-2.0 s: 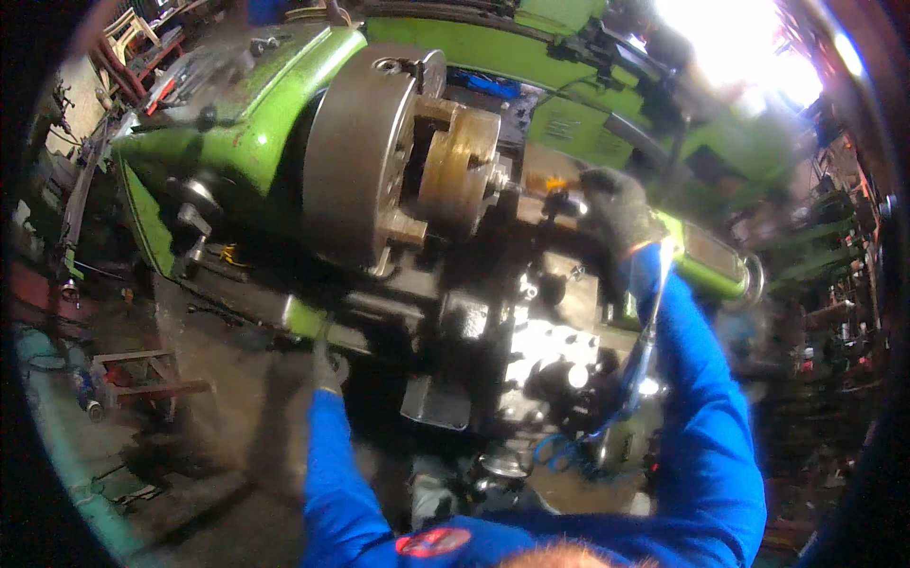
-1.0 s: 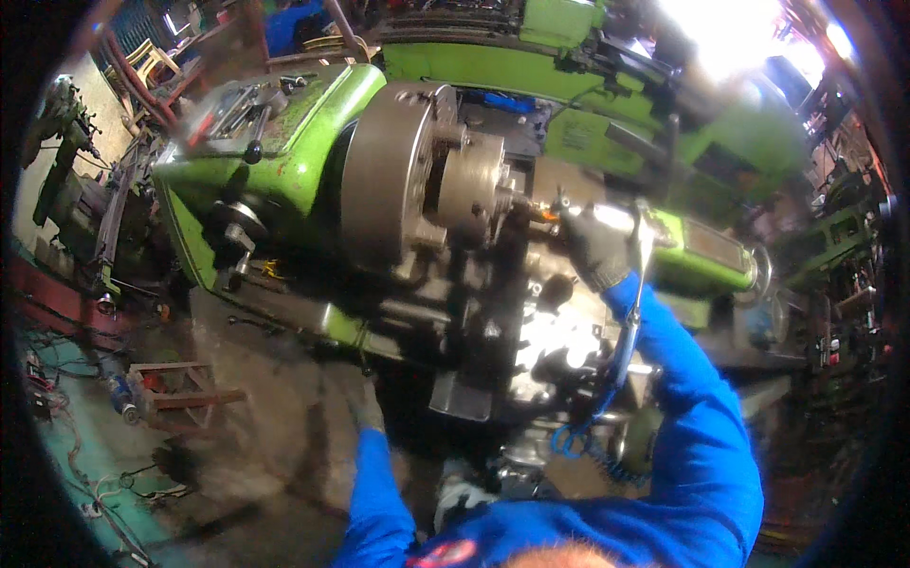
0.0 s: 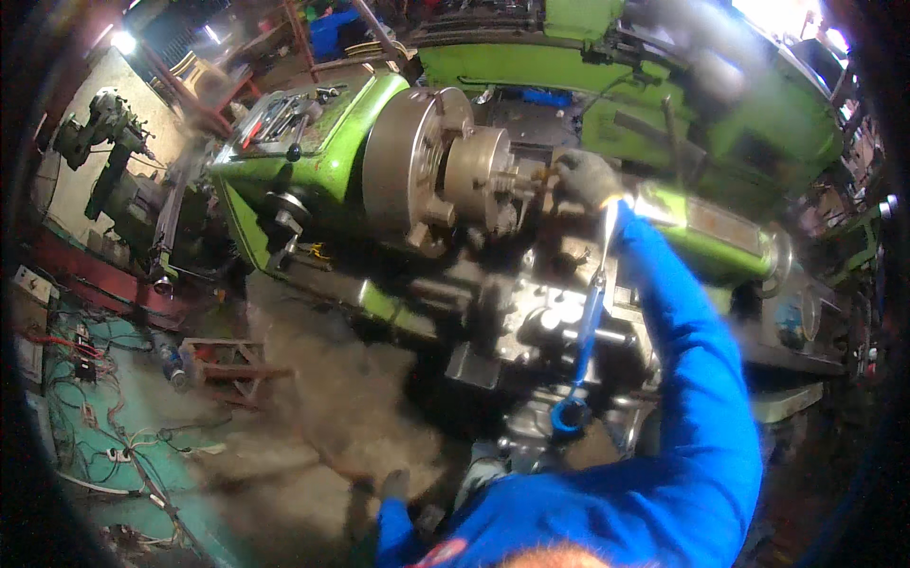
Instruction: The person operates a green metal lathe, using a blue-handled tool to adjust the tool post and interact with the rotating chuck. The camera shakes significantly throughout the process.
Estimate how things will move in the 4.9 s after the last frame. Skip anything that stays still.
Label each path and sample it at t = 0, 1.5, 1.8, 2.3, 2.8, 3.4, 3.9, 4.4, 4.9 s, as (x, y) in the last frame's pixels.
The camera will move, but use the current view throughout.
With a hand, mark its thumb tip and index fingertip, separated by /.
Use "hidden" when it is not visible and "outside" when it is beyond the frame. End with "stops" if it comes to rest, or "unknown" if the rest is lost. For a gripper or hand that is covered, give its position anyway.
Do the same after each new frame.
small yellow oil brush: (552, 177) (548, 186) (547, 185) (544, 193) (545, 176) (546, 193) (573, 258) stops
left hand: (409, 475)/(404, 472) (416, 503)/(417, 500) (413, 497)/(414, 495) (419, 501)/(421, 501) (427, 503)/(429, 505) (427, 500)/(430, 504) (436, 501)/(441, 506) stops
right hand: (556, 169)/(561, 162) (554, 190)/(557, 181) (553, 204)/(550, 190) (563, 211)/(552, 195) (553, 170)/(557, 164) (556, 204)/(558, 194) (600, 269)/(598, 253) (589, 260)/(589, 263) (585, 262)/(582, 251)

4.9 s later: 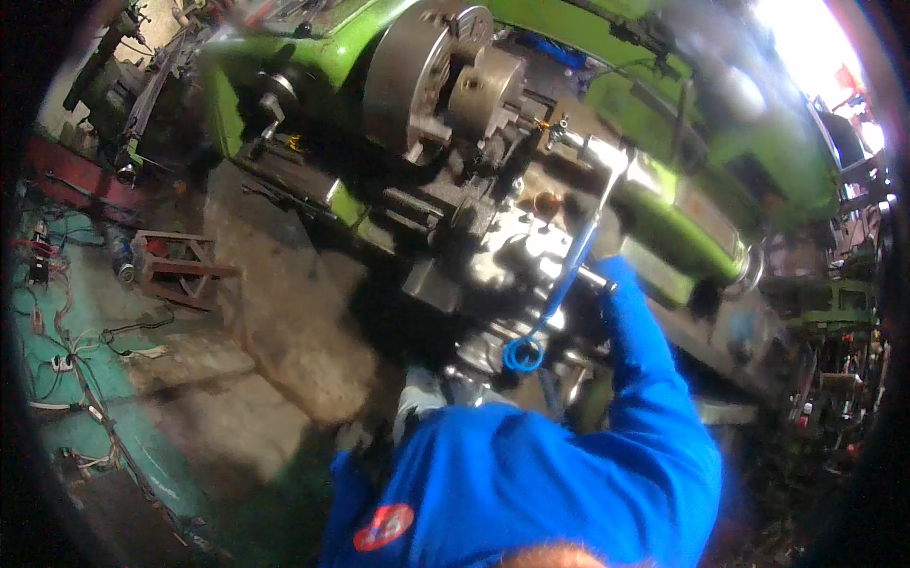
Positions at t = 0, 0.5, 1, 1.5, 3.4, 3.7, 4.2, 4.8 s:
small yellow oil brush: (562, 203) (562, 175) (559, 123) (553, 120) (559, 208) stops
left hand: (358, 422)/(365, 432) (359, 421)/(365, 430) (360, 421)/(366, 430) (361, 425)/(366, 433) (352, 422)/(355, 428) (336, 382)/(337, 388) (335, 391)/(333, 395) (320, 362)/(316, 365)
right hand: (571, 211)/(571, 201) (584, 182)/(579, 176) (574, 129)/(578, 122) (568, 108)/(573, 107) (626, 219)/(630, 205) (615, 230)/(624, 213) (594, 235)/(602, 222) (590, 235)/(596, 223)

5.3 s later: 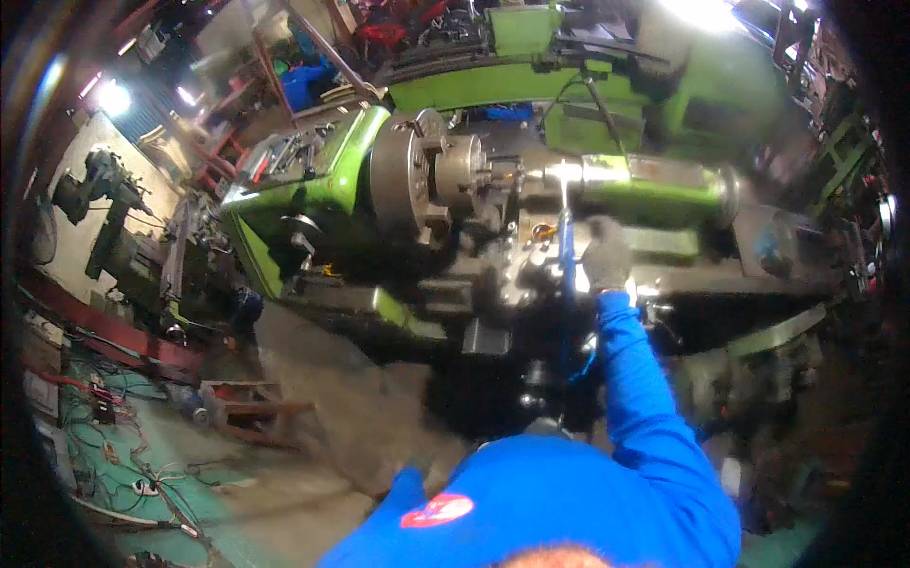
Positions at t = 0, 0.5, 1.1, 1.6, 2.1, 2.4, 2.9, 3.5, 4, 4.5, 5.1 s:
left hand: (424, 463)/(422, 467) (426, 458)/(426, 461) (424, 460)/(424, 463) (455, 422)/(453, 423) (449, 470)/(446, 467) (467, 474)/(464, 473) (473, 433)/(471, 432) (457, 415)/(458, 417) (454, 415)/(454, 415) (467, 419)/(461, 419) (468, 447)/(463, 447)
right hand: (594, 237)/(591, 223) (606, 231)/(602, 219) (603, 233)/(599, 217) (591, 235)/(585, 221) (571, 234)/(572, 233) (576, 233)/(575, 234) (594, 237)/(591, 235) (606, 240)/(603, 235) (597, 234)/(597, 236) (577, 236)/(581, 235) (570, 235)/(568, 232)

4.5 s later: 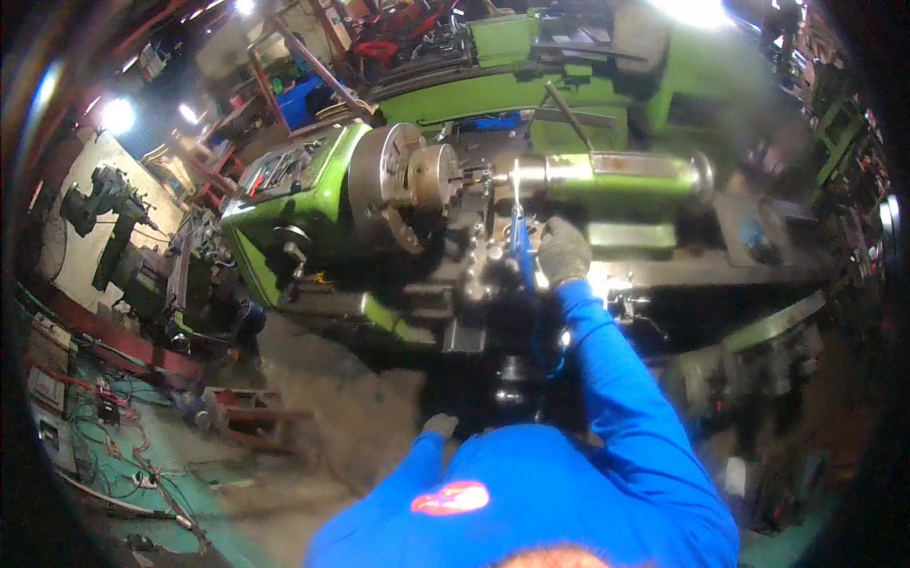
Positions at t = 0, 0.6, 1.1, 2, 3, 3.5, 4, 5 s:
blue-handled wrench: (519, 222) (519, 222) (519, 222) (519, 222) (519, 222) (519, 222) (525, 221) (613, 277)
lathe control lever with black knob: hidden hidden hidden (398, 324) (397, 325) (394, 328) (406, 344) (406, 344)
left hand: (456, 422)/(452, 422) (458, 449)/(453, 449) (464, 453)/(459, 451) (409, 345)/(404, 339) (398, 344)/(394, 347) (404, 341)/(397, 339) (433, 366)/(421, 361) (522, 272)/(511, 254)
right hand: (542, 233)/(547, 232) (536, 234)/(535, 231) (539, 232)/(537, 227) (556, 243)/(554, 246) (552, 240)/(550, 242) (555, 240)/(556, 231) (517, 270)/(546, 249) (613, 295)/(603, 282)

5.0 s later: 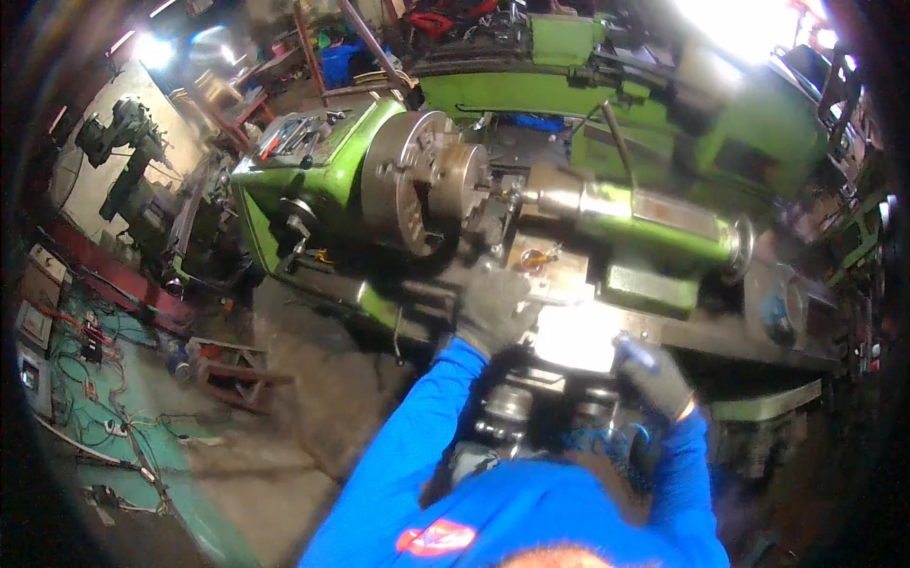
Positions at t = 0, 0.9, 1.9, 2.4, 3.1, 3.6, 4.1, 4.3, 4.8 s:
blue-handled wrench: (630, 346) (525, 211) (521, 213) (519, 214) (521, 216) (523, 217) (519, 218) stops
right hand: (624, 363)/(617, 342) (519, 225)/(534, 214) (515, 223)/(527, 222) (508, 225)/(522, 224) (515, 228)/(528, 229) (513, 229)/(528, 227) (513, 229)/(527, 226) stops

